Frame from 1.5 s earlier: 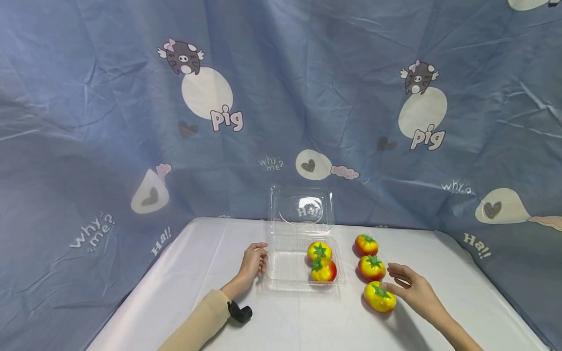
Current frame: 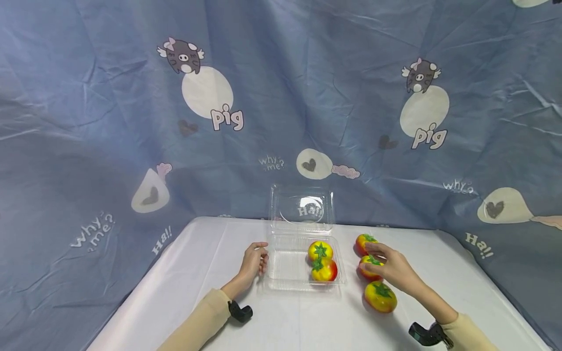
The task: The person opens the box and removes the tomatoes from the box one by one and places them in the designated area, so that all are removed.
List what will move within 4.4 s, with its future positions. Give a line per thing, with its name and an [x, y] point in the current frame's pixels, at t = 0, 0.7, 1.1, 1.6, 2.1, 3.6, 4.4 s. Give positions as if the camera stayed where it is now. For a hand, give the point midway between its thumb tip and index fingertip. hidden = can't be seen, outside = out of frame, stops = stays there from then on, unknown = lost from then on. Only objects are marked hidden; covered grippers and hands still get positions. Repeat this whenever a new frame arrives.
right hand: [357, 255] [340, 256] [336, 255] [328, 259] [324, 261] [317, 269] [315, 270]

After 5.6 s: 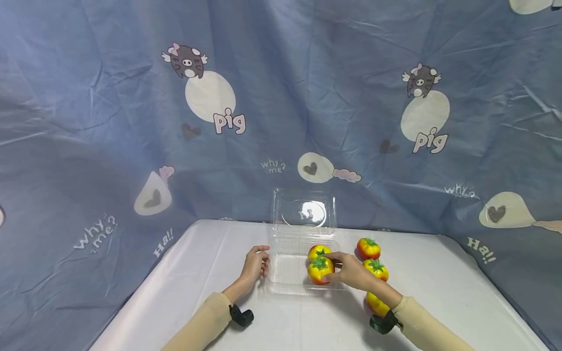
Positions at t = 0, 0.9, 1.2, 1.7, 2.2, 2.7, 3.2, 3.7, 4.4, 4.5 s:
yellow and red tomato: [321, 271] [331, 266] [335, 266] [344, 271] [351, 277] [360, 283] [370, 295] [373, 307] [380, 320] [380, 321]
right hand: [317, 267] [327, 263] [332, 264] [341, 268] [348, 272] [357, 279] [367, 290] [371, 301] [377, 314] [377, 315]

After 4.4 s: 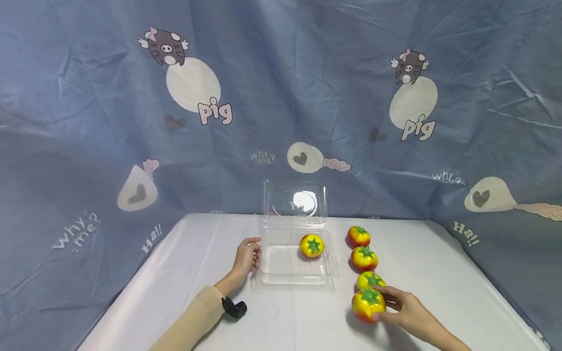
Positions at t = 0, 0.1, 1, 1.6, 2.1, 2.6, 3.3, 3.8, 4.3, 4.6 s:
yellow and red tomato: [369, 306] [369, 307] [381, 317] stops
right hand: [366, 301] [366, 302] [378, 313] [380, 315] [380, 316] [387, 307] [391, 287] [379, 271] [360, 255] [353, 251]

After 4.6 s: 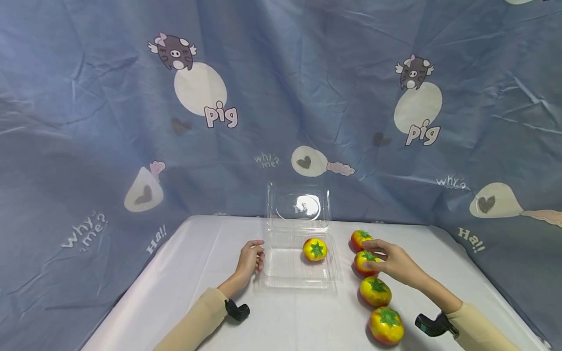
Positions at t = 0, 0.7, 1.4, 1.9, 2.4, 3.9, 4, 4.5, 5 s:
right hand: [357, 254] [337, 247] [322, 246] [315, 247] [310, 247] [299, 252] stops

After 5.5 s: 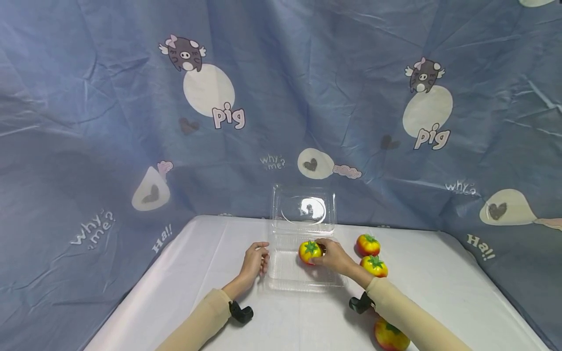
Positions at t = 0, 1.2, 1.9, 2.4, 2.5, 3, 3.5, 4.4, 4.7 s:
yellow and red tomato: [311, 253] [315, 249] [324, 251] [335, 254] [336, 253] [347, 250] [360, 250] [389, 247] [396, 252]
right hand: [306, 252] [311, 248] [320, 249] [332, 251] [333, 251] [343, 249] [357, 248] [384, 245] [392, 249]

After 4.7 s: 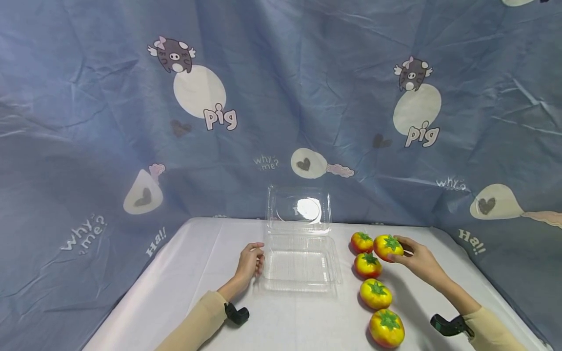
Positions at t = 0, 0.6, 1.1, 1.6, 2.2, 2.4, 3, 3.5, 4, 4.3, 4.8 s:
yellow and red tomato: [389, 249] [400, 263] [402, 273] [401, 271] [397, 268] stops
right hand: [384, 246] [396, 261] [399, 272] [397, 270] [394, 267] unknown

